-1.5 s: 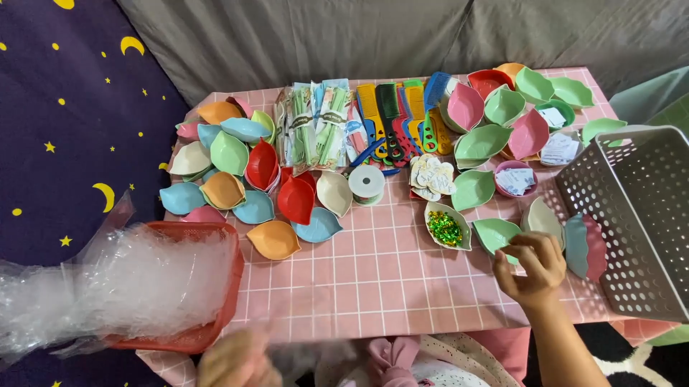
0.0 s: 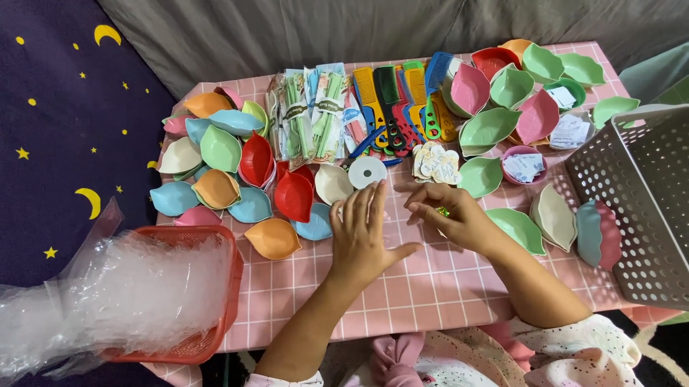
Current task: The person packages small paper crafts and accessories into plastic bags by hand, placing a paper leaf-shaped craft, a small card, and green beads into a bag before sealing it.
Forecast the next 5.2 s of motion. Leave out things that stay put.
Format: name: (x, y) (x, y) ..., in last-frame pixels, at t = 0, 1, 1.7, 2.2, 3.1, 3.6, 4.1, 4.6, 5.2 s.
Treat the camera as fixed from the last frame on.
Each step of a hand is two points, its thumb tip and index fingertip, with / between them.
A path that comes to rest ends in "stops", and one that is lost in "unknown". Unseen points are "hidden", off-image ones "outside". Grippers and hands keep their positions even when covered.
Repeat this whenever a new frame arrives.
green leaf-shaped dish: (488, 127) (488, 127) (488, 127) (484, 130) (470, 151) (424, 183) (396, 206) stops
heart-shaped paper card: hidden hidden hidden hidden hidden hidden hidden (446, 169) (416, 190)
left hand: (416, 237)/(385, 184) (395, 224)/(372, 179) (393, 221)/(367, 178) (396, 222)/(371, 177) (405, 229)/(379, 181) (403, 228)/(379, 180) (399, 232)/(382, 183) stops
right hand: (410, 209)/(405, 211) (485, 146)/(484, 137) (522, 121)/(518, 119) (508, 129)/(511, 123) (502, 135)/(495, 120) (453, 162)/(448, 156) (461, 159)/(462, 154) (449, 177)/(467, 175) (426, 200)/(429, 185)

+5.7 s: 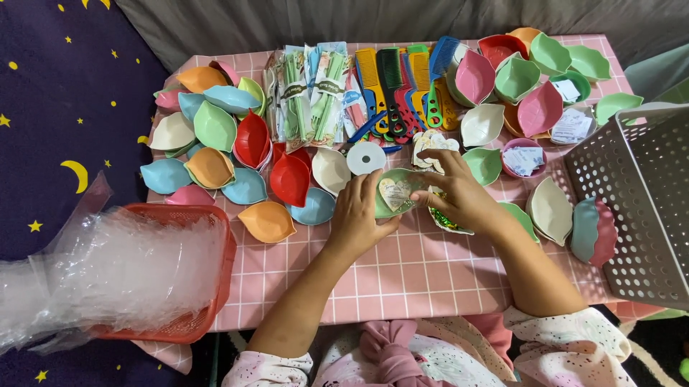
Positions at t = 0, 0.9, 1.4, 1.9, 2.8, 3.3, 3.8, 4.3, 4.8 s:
green leaf-shaped dish: (395, 192) (395, 192) (391, 186) (387, 196) (391, 199) (396, 207) (398, 207) (398, 211) (390, 220)
small clear plastic bag: (396, 198) (396, 196) (393, 193) (392, 199) (395, 200) (401, 208) (403, 205) (403, 209) (391, 221)
heart-shaped paper card: (395, 193) (390, 199) (385, 193) (384, 202) (387, 207) (392, 213) (392, 213) (389, 218) (386, 223)
left hand: (395, 221)/(381, 170) (401, 218)/(382, 168) (400, 212)/(376, 164) (403, 212)/(380, 165) (406, 217)/(384, 168) (410, 224)/(392, 173) (410, 227)/(394, 174) (417, 233)/(398, 174) (385, 214)/(389, 203)
right hand: (412, 197)/(411, 182) (408, 207)/(407, 187) (417, 186)/(415, 181) (410, 190)/(407, 181) (409, 189)/(406, 183) (415, 190)/(414, 192) stops

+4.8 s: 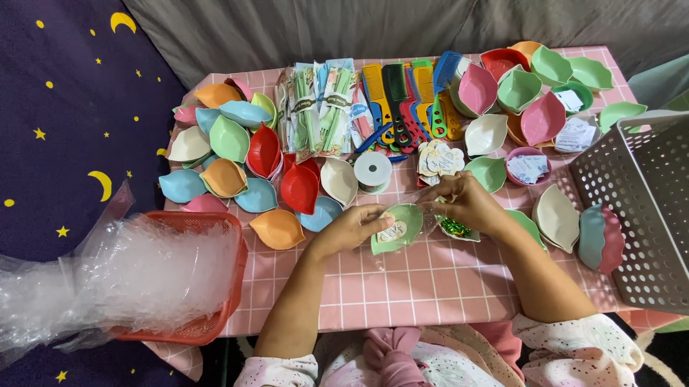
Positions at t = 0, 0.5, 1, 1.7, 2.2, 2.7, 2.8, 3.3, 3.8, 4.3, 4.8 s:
green leaf-shaped dish: (396, 228) (397, 224) (400, 218) (403, 222) (404, 233) (406, 244) (405, 251) (393, 254) (403, 257) (403, 249) (408, 258)
small clear plastic bag: (397, 229) (398, 225) (401, 221) (404, 218) (404, 226) (406, 236) (406, 242) (399, 247) (406, 248) (405, 244) (409, 251)
heart-shaped paper card: (392, 230) (395, 225) (398, 224) (402, 226) (403, 239) (404, 250) (403, 257) (391, 264) (401, 266) (394, 256) (398, 265)
left hand: (391, 222)/(395, 211) (393, 215)/(400, 208) (395, 211)/(402, 200) (384, 194)/(393, 188) (378, 196)/(389, 193) (392, 202)/(405, 203) (397, 205)/(409, 210) (399, 209)/(405, 200) (406, 214)/(410, 215) (410, 218)/(412, 218) (416, 227)/(416, 217)
right hand: (422, 210)/(418, 204) (423, 200)/(424, 203) (466, 183)/(465, 175) (421, 204)/(422, 201) (419, 199)/(419, 205) (418, 212)/(417, 205) (422, 218)/(418, 206) (417, 228)/(416, 223) (420, 225)/(419, 223) (423, 225)/(416, 210) (423, 214)/(413, 216)

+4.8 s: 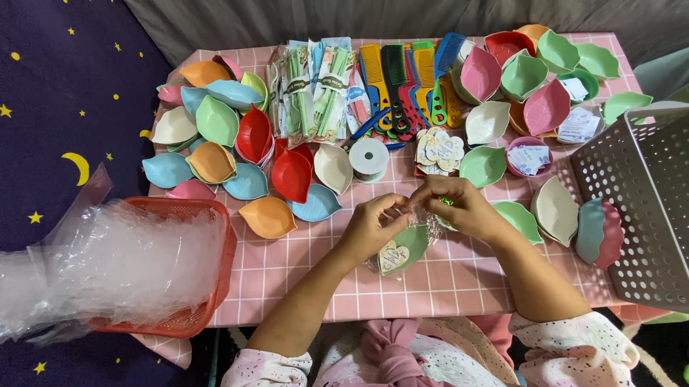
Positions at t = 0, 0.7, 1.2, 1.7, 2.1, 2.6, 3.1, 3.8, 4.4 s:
heart-shaped paper card: (393, 256) (391, 247) (407, 267) (399, 256) (403, 261) (403, 250) (400, 251) (400, 246) (395, 246)
right hand: (420, 203)/(410, 205) (422, 210)/(411, 187) (418, 219)/(412, 216) (415, 216)/(412, 210) (412, 214)/(410, 198) (419, 218)/(414, 191) (415, 224)/(416, 206) (408, 218)/(409, 208) (406, 208)/(407, 208)

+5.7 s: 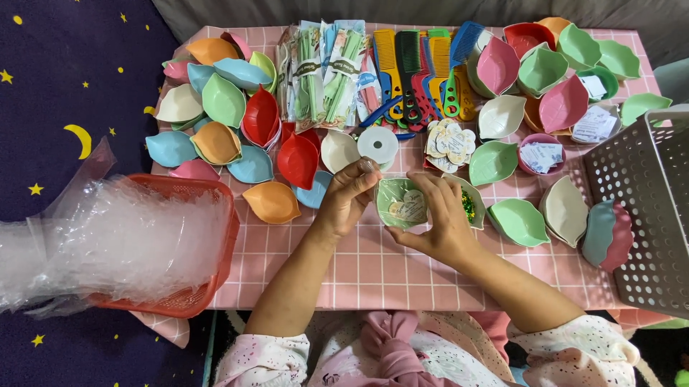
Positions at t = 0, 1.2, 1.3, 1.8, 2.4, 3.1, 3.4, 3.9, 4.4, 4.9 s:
green leaf-shaped dish: (403, 202) (375, 216) (378, 209) (396, 191) (392, 199) (408, 218) (415, 224) (416, 224) (419, 219) (420, 232)
small clear plastic bag: (399, 200) (375, 214) (378, 208) (394, 191) (392, 199) (408, 217) (415, 222) (416, 222) (419, 219) (419, 231)
heart-shaped paper card: (408, 206) (377, 225) (381, 217) (398, 202) (394, 207) (409, 225) (419, 230) (420, 228) (423, 223) (417, 246)
shiny metallic twist tie: hidden hidden hidden hidden hidden (430, 190) (415, 204) (418, 200) (419, 195) (423, 195)
left hand: (373, 176)/(373, 179) (378, 178)/(379, 179) (382, 173)/(382, 173) (394, 155)/(394, 155) (386, 166)/(386, 168) (405, 188)/(405, 187) (414, 197)/(412, 196) (416, 203)/(418, 196) (416, 197)/(418, 187) (422, 198)/(425, 187)
right hand: (389, 226)/(411, 173) (471, 195)/(477, 196) (456, 192)/(465, 195) (435, 179)/(439, 181) (434, 196)/(433, 188) (435, 196)/(429, 193) (422, 216)/(420, 211) (418, 214)/(420, 205) (425, 198)/(420, 193) (426, 194)/(424, 195)

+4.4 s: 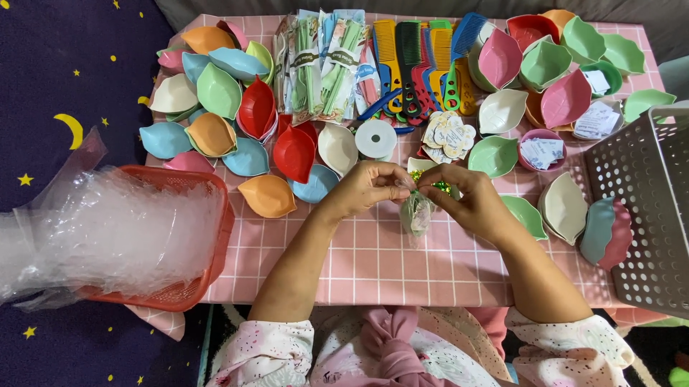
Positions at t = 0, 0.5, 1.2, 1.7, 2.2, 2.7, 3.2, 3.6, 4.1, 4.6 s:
green leaf-shaped dish: (416, 215) (416, 228) (399, 208) (404, 211) (407, 213) (406, 206) (406, 205) (405, 211) (408, 210) (417, 210)
small clear plastic bag: (416, 215) (415, 227) (399, 207) (404, 208) (407, 210) (406, 205) (406, 204) (405, 209) (408, 209) (417, 210)
heart-shaped paper card: (420, 219) (413, 243) (395, 217) (407, 219) (409, 220) (408, 213) (407, 210) (403, 221) (408, 218) (420, 217)
shiny metallic twist tie: (416, 190) (420, 191) (410, 180) (410, 183) (414, 178) (411, 178) (413, 175) (416, 177) (417, 177) (409, 179)
left hand: (413, 193)/(415, 183) (418, 194)/(422, 183) (410, 181)/(406, 175) (409, 186)/(409, 174) (413, 188)/(413, 174) (407, 176)/(408, 168) (405, 176)/(409, 167) stops
right hand: (422, 194)/(417, 189) (423, 190)/(421, 190) (409, 184)/(406, 177) (413, 183)/(412, 176) (412, 187)/(414, 180) (410, 185)/(409, 176) (415, 180)/(414, 178) (422, 177)/(420, 177) (416, 179)/(416, 176) (406, 185)/(409, 172)

